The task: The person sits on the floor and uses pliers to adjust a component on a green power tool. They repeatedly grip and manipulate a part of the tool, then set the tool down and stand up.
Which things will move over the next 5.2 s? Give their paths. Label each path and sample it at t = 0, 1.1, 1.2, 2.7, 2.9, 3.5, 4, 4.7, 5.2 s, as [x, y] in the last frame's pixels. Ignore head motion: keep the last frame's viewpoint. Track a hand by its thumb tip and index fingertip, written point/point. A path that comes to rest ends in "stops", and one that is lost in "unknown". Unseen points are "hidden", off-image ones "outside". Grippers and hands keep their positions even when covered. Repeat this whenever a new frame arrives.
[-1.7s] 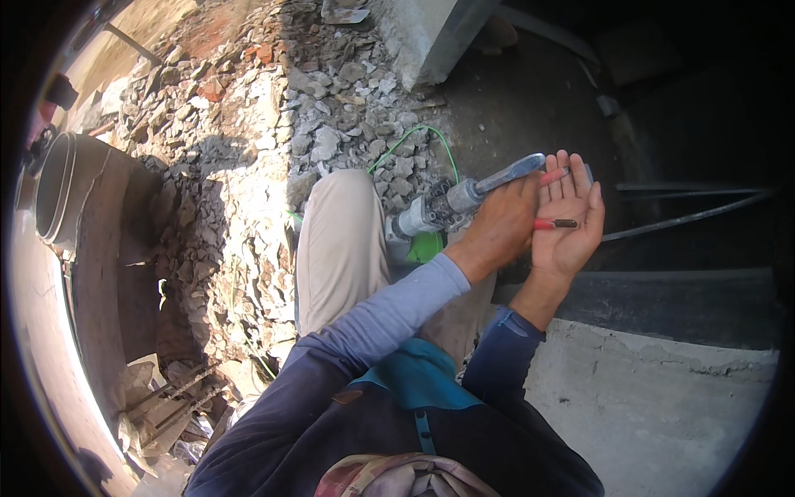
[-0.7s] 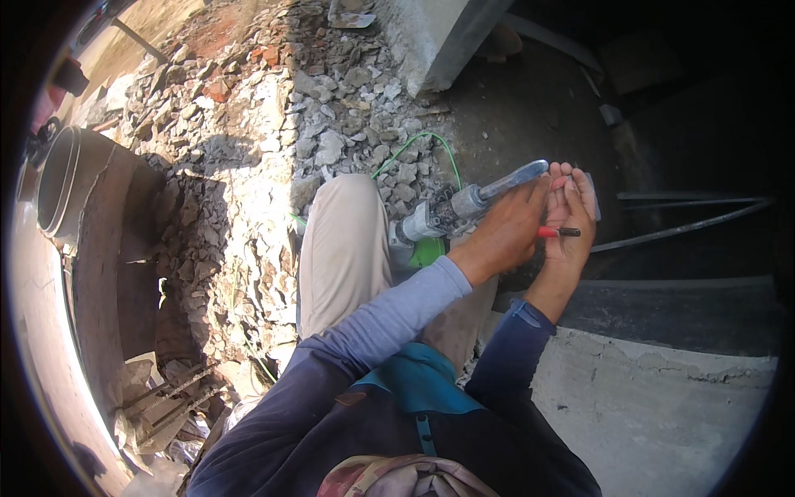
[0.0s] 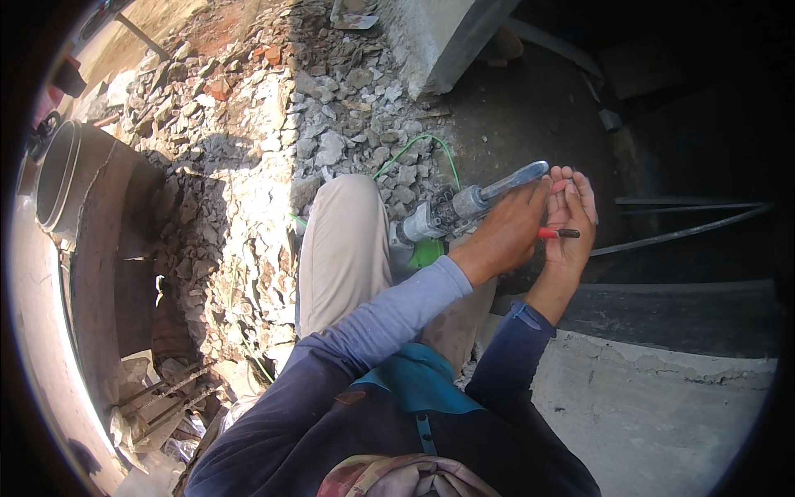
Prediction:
red-handled pliers: [539, 216] [533, 223] [533, 224] [533, 243] [522, 244] [484, 320] stops
left hand: [529, 229]/[547, 178] [542, 224]/[541, 193] [542, 222]/[540, 194] [542, 260]/[545, 224] [533, 266]/[547, 227] [434, 243]/[428, 229] [434, 225]/[432, 216] stops
right hand: [571, 184]/[573, 172] [620, 216]/[582, 187] [620, 215]/[582, 187] [618, 231]/[588, 223] [599, 229]/[585, 227] [542, 273]/[537, 271] [538, 272]/[533, 269] [537, 274]/[532, 272] [534, 279]/[527, 277]

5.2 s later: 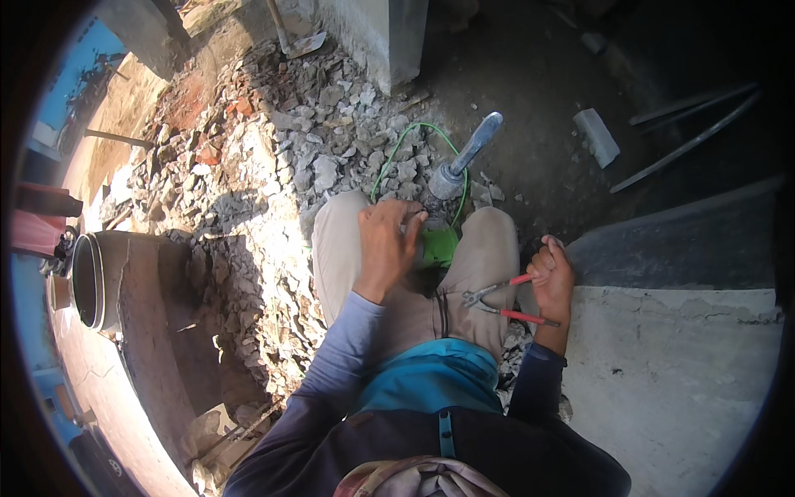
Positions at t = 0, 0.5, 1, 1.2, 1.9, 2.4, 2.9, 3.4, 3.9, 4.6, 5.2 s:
red-handled pliers: [507, 298] [500, 312] [499, 280] [497, 257] [459, 203] [467, 187] [464, 174] [444, 182] [503, 256] [488, 320] [460, 270]
green and grey demolition hammer: [430, 215] [421, 219] [421, 219] [421, 219] [421, 219] [421, 219] [421, 219] [424, 226] [423, 212] [405, 220] [396, 230]
left hand: [421, 216]/[416, 208] [481, 329]/[494, 314] [487, 311]/[500, 295] [490, 303]/[510, 281] [494, 238]/[503, 216] [496, 219]/[503, 198] [495, 220]/[496, 205] [431, 161]/[457, 184] [387, 155]/[407, 173] [365, 178]/[400, 186] [357, 227]/[390, 195]
right hand: [553, 240]/[545, 240] [538, 275]/[532, 296] [531, 236]/[530, 238] [525, 174]/[525, 174] [447, 139]/[449, 137] [498, 170]/[472, 133] [515, 188]/[461, 151] [488, 188]/[428, 162] [550, 276]/[494, 227] [493, 355]/[484, 318] [453, 300]/[455, 270]

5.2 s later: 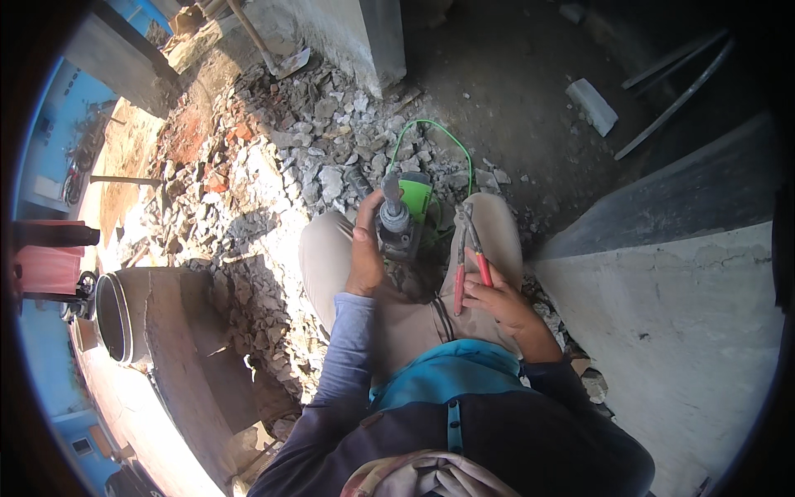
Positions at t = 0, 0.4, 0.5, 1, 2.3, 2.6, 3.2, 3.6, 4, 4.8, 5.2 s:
red-handled pliers: [471, 255] [458, 261] [468, 256] [490, 244] [514, 258] [520, 259] [522, 275] [524, 277] [519, 264] [525, 259] [536, 263]
green and grey demolition hammer: [400, 224] [405, 235] [402, 237] [396, 243] [407, 227] [415, 226] stops
left hand: [360, 226]/[390, 191] [419, 231]/[417, 207] [420, 228]/[420, 205] [458, 228]/[459, 213] [498, 236]/[506, 218] [482, 244]/[513, 215] stops
right hand: [467, 285]/[466, 256] [460, 288]/[454, 255] [486, 288]/[473, 253] [529, 258]/[497, 230] [551, 275]/[516, 241] [552, 274]/[532, 232] [545, 302]/[548, 275] [546, 310]/[537, 267] [557, 290]/[523, 242] [562, 281]/[538, 233] [574, 276]/[559, 231]

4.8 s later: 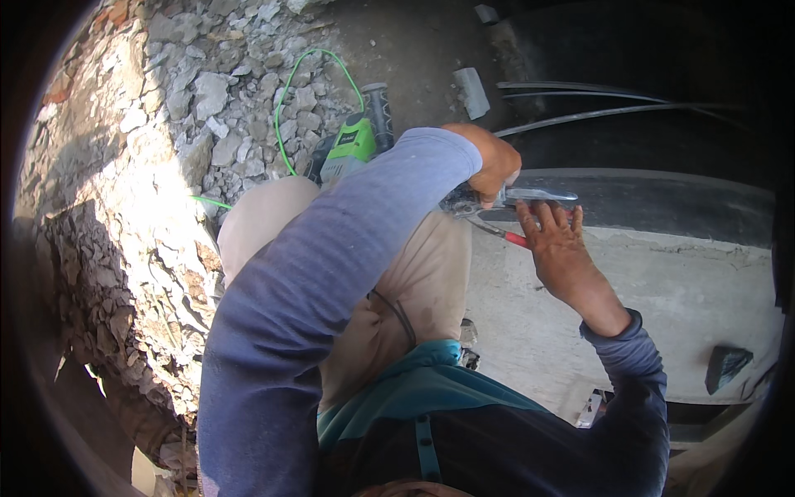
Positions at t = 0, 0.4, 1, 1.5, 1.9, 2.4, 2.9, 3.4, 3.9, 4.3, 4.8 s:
red-handled pliers: [504, 221] [505, 225] [474, 230] [482, 242] [513, 190] [513, 175] [513, 175] [511, 176] [509, 181] [509, 181] [509, 190]
left hand: [484, 207]/[502, 182] [484, 207]/[502, 181] [484, 208]/[500, 187] [488, 185]/[498, 159] [489, 160]/[495, 130] [490, 162]/[495, 135] [492, 164]/[495, 134] [490, 165]/[493, 139] [490, 166]/[493, 141] stops
right hand: [541, 243]/[525, 201] [548, 240]/[531, 203] [494, 248]/[477, 208] [504, 260]/[481, 224] [558, 207]/[515, 171] [540, 185]/[508, 156] [538, 188]/[511, 153] [552, 187]/[519, 152] [558, 200]/[515, 160] [559, 206]/[514, 165] [529, 209]/[530, 183]

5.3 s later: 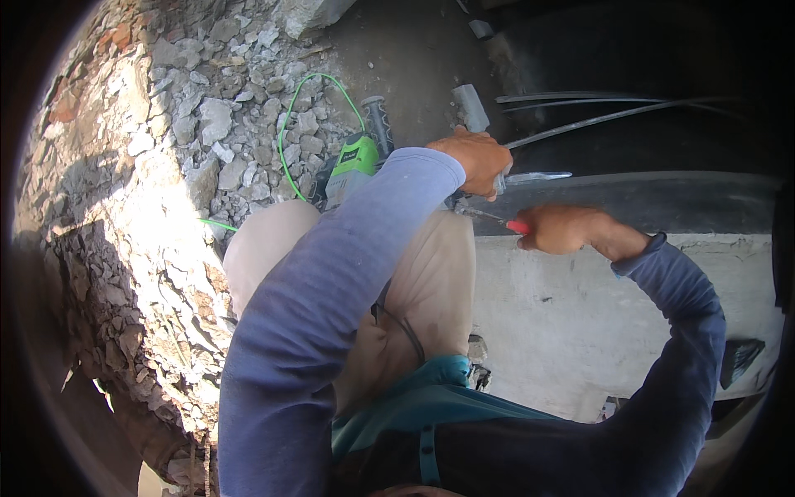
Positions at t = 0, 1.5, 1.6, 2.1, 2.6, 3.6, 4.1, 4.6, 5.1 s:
green and grey demolition hammer: [379, 180] [382, 202] [379, 201] [378, 196] [383, 198] stops
left hand: [490, 200]/[493, 174] [349, 131]/[340, 136] [346, 135]/[336, 138] [343, 132]/[335, 132] [352, 131]/[343, 134] stops
right hand: [522, 245]/[528, 234] [532, 233]/[508, 198] [527, 227]/[505, 192] [526, 224]/[504, 191] [522, 223]/[524, 199] [531, 250]/[495, 219] [534, 218]/[494, 197] [528, 219]/[495, 196] [521, 221]/[524, 202]

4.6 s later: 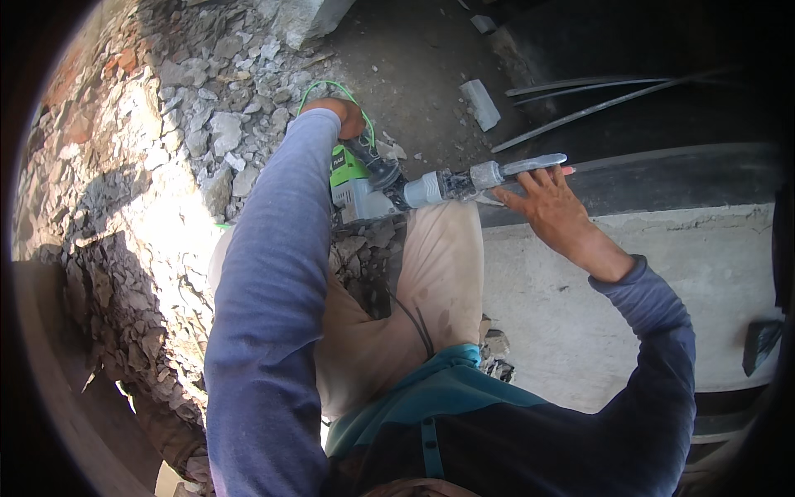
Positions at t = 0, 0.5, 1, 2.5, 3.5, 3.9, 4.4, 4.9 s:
red-handled pliers: [512, 191] [510, 200] [509, 206] [510, 188] [510, 189] [505, 182] stops
left hand: [347, 134]/[344, 135] [349, 130]/[344, 133] [349, 133]/[347, 135] [346, 121]/[337, 132] [344, 117]/[336, 129] [346, 117]/[337, 130] [335, 126]/[336, 129] [337, 116]/[334, 128]
right hand: [532, 202]/[496, 181] [526, 206]/[528, 186] [530, 214]/[527, 198] [523, 192]/[518, 164] [521, 200]/[513, 172] [520, 193]/[517, 156] [518, 179]/[516, 147] [522, 183]/[515, 156]

